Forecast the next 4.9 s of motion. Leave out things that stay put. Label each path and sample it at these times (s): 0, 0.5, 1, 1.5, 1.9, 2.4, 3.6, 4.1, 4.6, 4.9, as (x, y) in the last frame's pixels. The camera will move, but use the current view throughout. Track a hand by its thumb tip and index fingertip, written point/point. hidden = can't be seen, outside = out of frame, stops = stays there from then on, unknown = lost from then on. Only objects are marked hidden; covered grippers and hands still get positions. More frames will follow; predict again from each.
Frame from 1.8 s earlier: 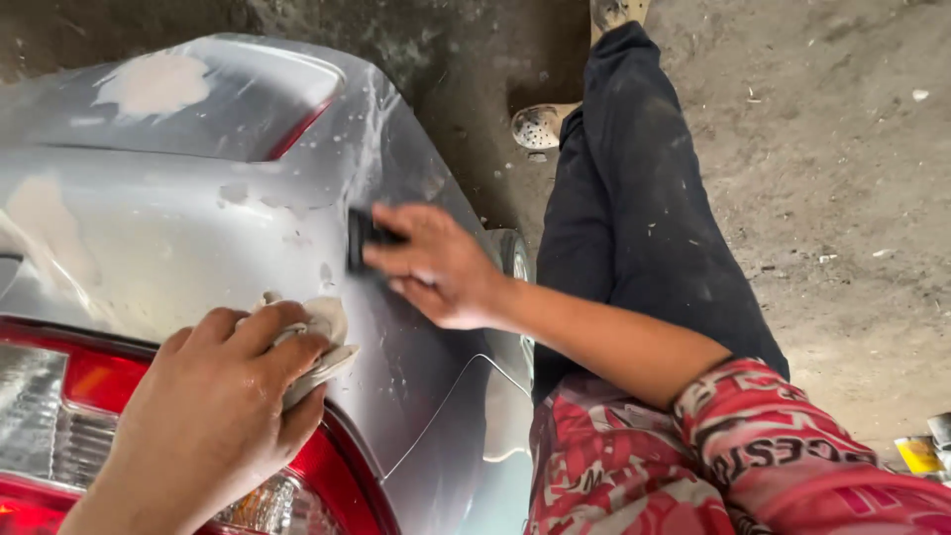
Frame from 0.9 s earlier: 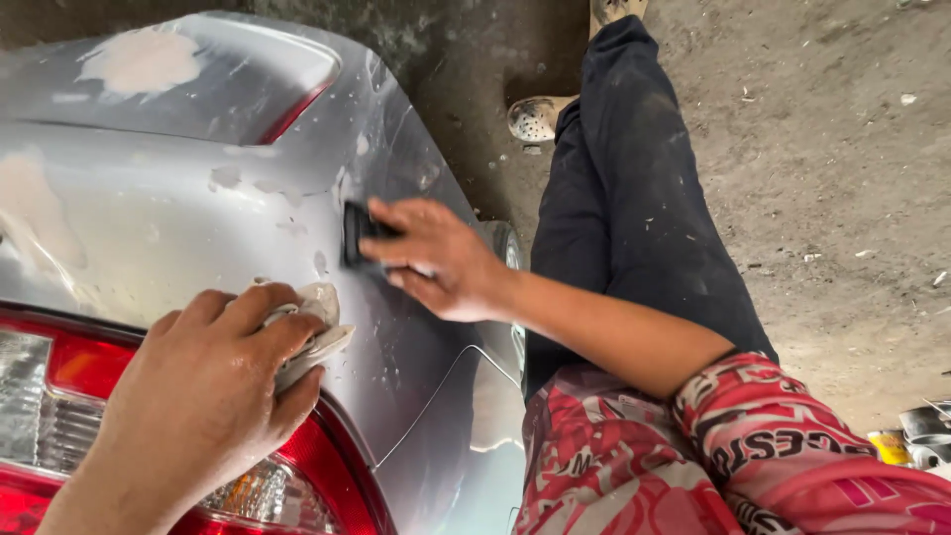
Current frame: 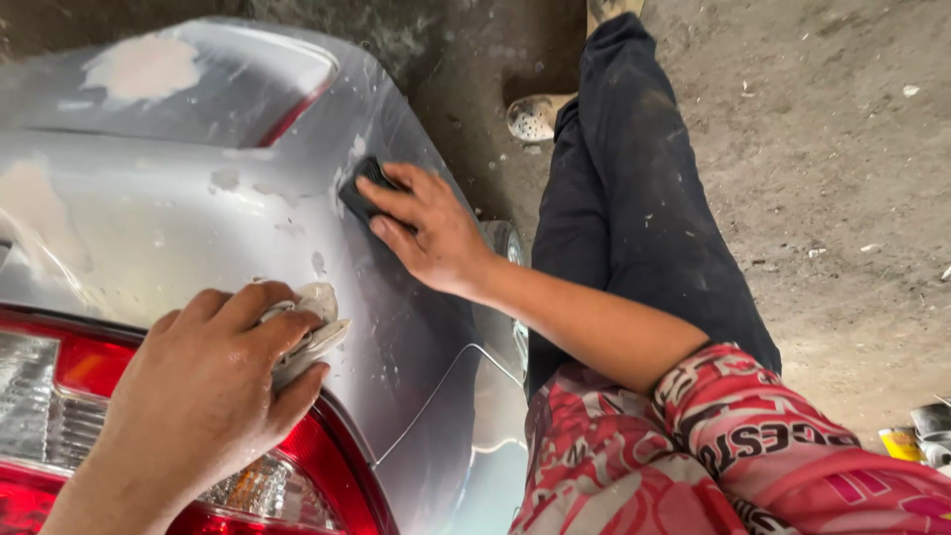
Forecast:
black sanding block: (370, 195) (364, 208) (367, 216) (353, 203) (357, 184) (353, 232) (358, 221) (373, 158) (376, 116) (379, 123)
crumpled off-white rag: (305, 330) (388, 432) (365, 404) (257, 287) (269, 284) (272, 281) (277, 280) (284, 290) (281, 272) (282, 274)
left hand: (318, 366)/(306, 323) (422, 490)/(392, 429) (407, 460)/(374, 398) (293, 323)/(258, 281) (302, 336)/(277, 271) (304, 333)/(277, 271) (311, 328)/(287, 265) stops
right hand: (377, 223)/(363, 183) (374, 233)/(359, 199) (372, 243)/(356, 203) (363, 232)/(348, 199) (377, 239)/(353, 212) (383, 258)/(359, 250) (378, 234)/(361, 210) (381, 169)/(371, 140) (379, 149)/(369, 121) (383, 153)/(374, 125)

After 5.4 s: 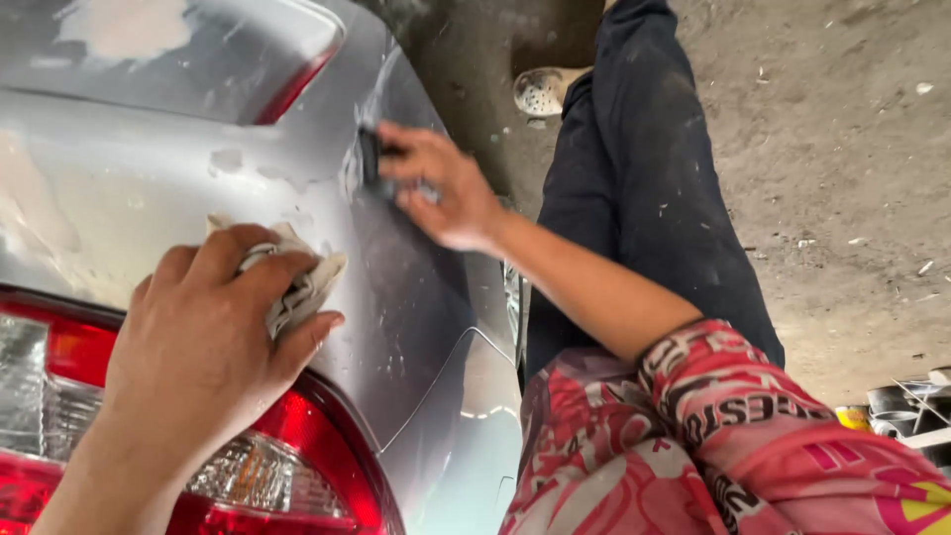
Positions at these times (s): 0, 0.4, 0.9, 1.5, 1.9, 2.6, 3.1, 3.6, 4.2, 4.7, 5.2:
black sanding block: (379, 160) (392, 144) (392, 128) (395, 135) (393, 125) (391, 191) (386, 145) (384, 185) (367, 159) (369, 168) (367, 156)
crumpled off-white rag: (294, 279) (296, 292) (301, 289) (302, 288) (297, 294) (297, 299) (292, 286) (295, 291) (293, 287) (288, 299) (288, 302)
right hand: (402, 200)/(386, 177) (403, 179)/(389, 148) (397, 164)/(388, 132) (395, 165)/(391, 136) (399, 142)/(393, 110) (413, 200)/(394, 174) (406, 185)/(389, 157) (403, 213)/(386, 189) (378, 177)/(354, 147) (381, 177)/(357, 148) (386, 177)/(362, 152)

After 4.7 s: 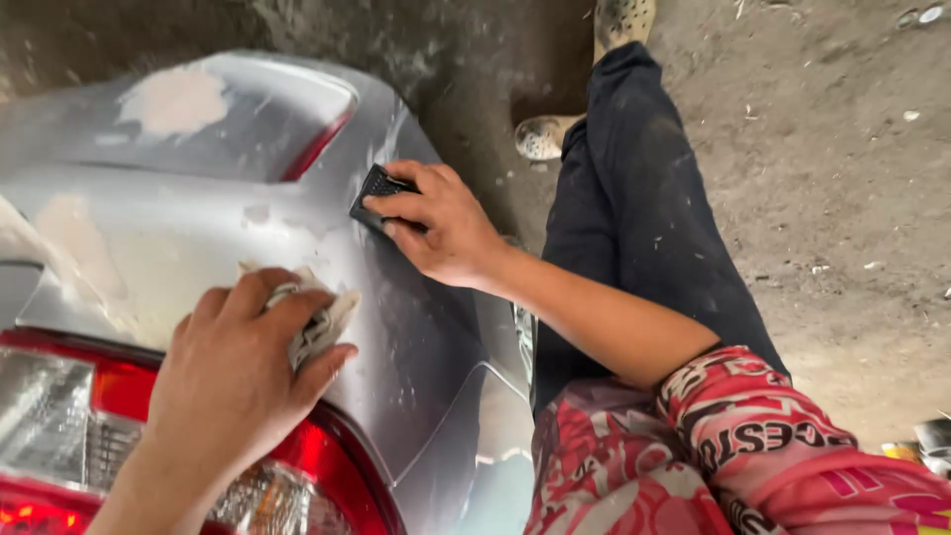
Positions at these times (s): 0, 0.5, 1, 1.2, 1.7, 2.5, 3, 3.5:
black sanding block: (382, 201) (380, 190) (378, 193) (377, 165) (374, 264) (384, 190) (388, 203) (457, 148)
crumpled off-white rag: (312, 317) (312, 319) (311, 317) (312, 313) (311, 307) (311, 301) (315, 299) (344, 307)
left hand: (342, 345)/(321, 290) (341, 354)/(321, 293) (338, 354)/(321, 295) (342, 358)/(322, 303) (337, 351)/(316, 292) (340, 346)/(321, 292) (345, 348)/(325, 284) (358, 340)/(333, 315)
right hand: (392, 208)/(371, 183) (397, 208)/(375, 186) (392, 210)/(372, 189) (390, 203)/(373, 182) (392, 292)/(361, 280) (393, 234)/(379, 208) (402, 222)/(390, 194) (456, 143)/(447, 126)

